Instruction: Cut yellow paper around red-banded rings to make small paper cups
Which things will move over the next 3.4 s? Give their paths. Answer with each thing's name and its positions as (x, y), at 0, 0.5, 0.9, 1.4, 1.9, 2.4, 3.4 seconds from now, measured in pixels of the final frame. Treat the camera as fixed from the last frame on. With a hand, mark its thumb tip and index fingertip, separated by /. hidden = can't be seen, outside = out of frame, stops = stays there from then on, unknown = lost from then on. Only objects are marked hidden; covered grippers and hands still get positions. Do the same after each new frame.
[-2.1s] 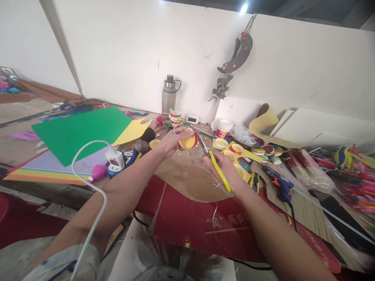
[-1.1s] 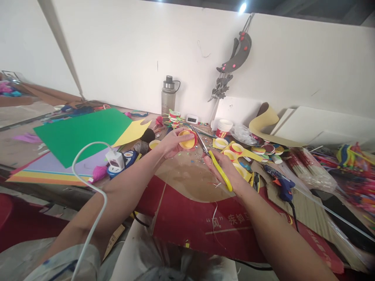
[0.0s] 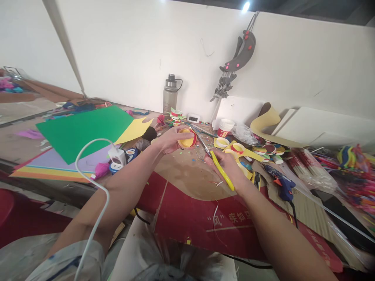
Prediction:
small red-banded yellow paper cup: (187, 139) (188, 139) (188, 140) (188, 141) (193, 144) (192, 143) (190, 142)
left hand: (198, 136)/(192, 133) (198, 139)/(192, 136) (199, 139)/(192, 136) (199, 144)/(194, 139) (202, 145)/(197, 138) stops
right hand: (202, 158)/(210, 164) (203, 157)/(210, 163) (202, 158)/(211, 164) (207, 150)/(215, 160) (202, 155)/(212, 161) stops

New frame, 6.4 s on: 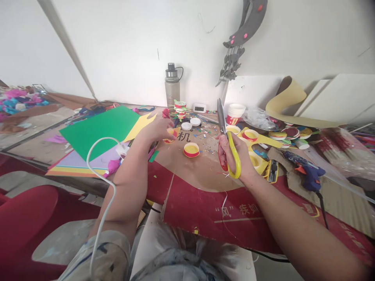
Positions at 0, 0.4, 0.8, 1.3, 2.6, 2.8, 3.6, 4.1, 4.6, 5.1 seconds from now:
yellow-handled scissors: (227, 140) (228, 138) (234, 134) (239, 131) (219, 141) stops
small red-banded yellow paper cup: (171, 135) (206, 139) (209, 135) (211, 130) (193, 116) (192, 116) (191, 118) (194, 121) (193, 120) (190, 121)
left hand: (178, 137)/(177, 126) (209, 150)/(217, 126) (216, 145)/(213, 117) (213, 130)/(215, 130) (185, 106)/(194, 112) (186, 106)/(194, 113) (185, 106)/(194, 109) (191, 109)/(201, 114) (190, 108)/(199, 112) (189, 107)/(198, 111)
right hand: (218, 133)/(220, 144) (209, 139)/(219, 134) (212, 141)/(226, 130) (214, 140)/(228, 127) (206, 144)/(211, 148) (206, 144)/(212, 149) (205, 144)/(211, 148) (207, 144)/(212, 147) (207, 144)/(213, 149) (205, 145)/(215, 152)

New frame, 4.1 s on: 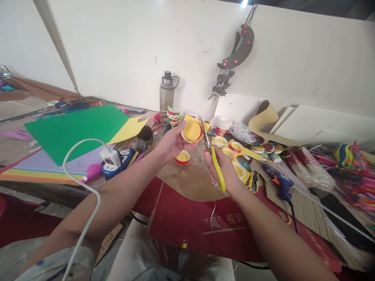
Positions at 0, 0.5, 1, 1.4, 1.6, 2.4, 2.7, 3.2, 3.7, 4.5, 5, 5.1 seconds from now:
left hand: (187, 118)/(195, 124) (186, 118)/(194, 122) (185, 116)/(193, 121) (184, 116)/(191, 121) (186, 119)/(193, 122) (188, 120)/(191, 127) (197, 131)/(191, 130) (200, 141)/(194, 131) (199, 142)/(196, 128) (198, 138)/(191, 116) (197, 144)/(193, 115) (197, 144)/(194, 115)

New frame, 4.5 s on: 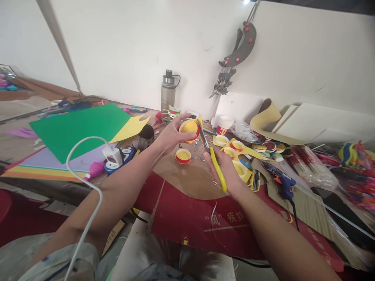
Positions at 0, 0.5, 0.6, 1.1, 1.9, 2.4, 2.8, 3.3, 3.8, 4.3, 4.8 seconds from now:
small red-banded yellow paper cup: (189, 130) (189, 133) (189, 132) (190, 128) (191, 129) (192, 125) (194, 127) (194, 127) (193, 123) (192, 122) (194, 126)
left hand: (198, 136)/(192, 115) (198, 142)/(194, 114) (197, 142)/(194, 113) (196, 139)/(189, 109) (198, 141)/(191, 109) (195, 135)/(186, 109) (197, 138)/(195, 117) (195, 136)/(191, 114) (193, 133)/(191, 114) (190, 126)/(192, 115) (192, 131)/(196, 117)

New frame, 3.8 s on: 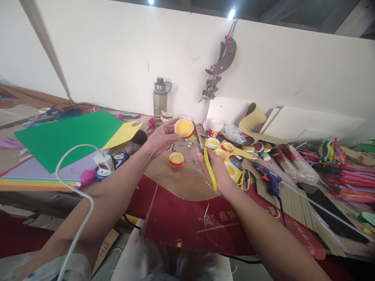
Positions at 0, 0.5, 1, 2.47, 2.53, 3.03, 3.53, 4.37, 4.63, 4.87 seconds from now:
yellow-handled scissors: (204, 153) (204, 153) (205, 153) (212, 149) (212, 149) (205, 152) stops
small red-banded yellow paper cup: (184, 128) (183, 127) (185, 131) (197, 144) (197, 144) (187, 129) (188, 131) (187, 131) stops
left hand: (184, 137)/(182, 120) (181, 131)/(183, 121) (183, 136)/(187, 122) (194, 146)/(197, 138) (193, 145)/(197, 141) (184, 129)/(182, 130) (185, 131)/(184, 131) (184, 130)/(182, 131) (181, 128)/(184, 125) (182, 128)/(183, 124)
right hand: (194, 152)/(201, 160) (193, 153)/(199, 159) (194, 152)/(200, 159) (201, 145)/(200, 146) (202, 145)/(200, 146) (195, 151)/(195, 153) (199, 149)/(196, 155) (195, 152)/(199, 157) stops

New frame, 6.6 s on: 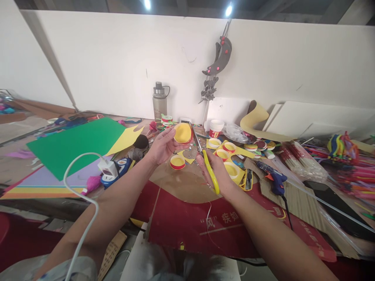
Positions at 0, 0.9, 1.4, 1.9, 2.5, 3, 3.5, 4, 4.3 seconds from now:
left hand: (177, 129)/(182, 127) (179, 134)/(186, 131) (175, 126)/(182, 129) (181, 131)/(183, 130) (184, 136)/(186, 135) (181, 132)/(184, 133) (179, 131)/(182, 130) (175, 129)/(179, 128) (174, 128)/(178, 127)

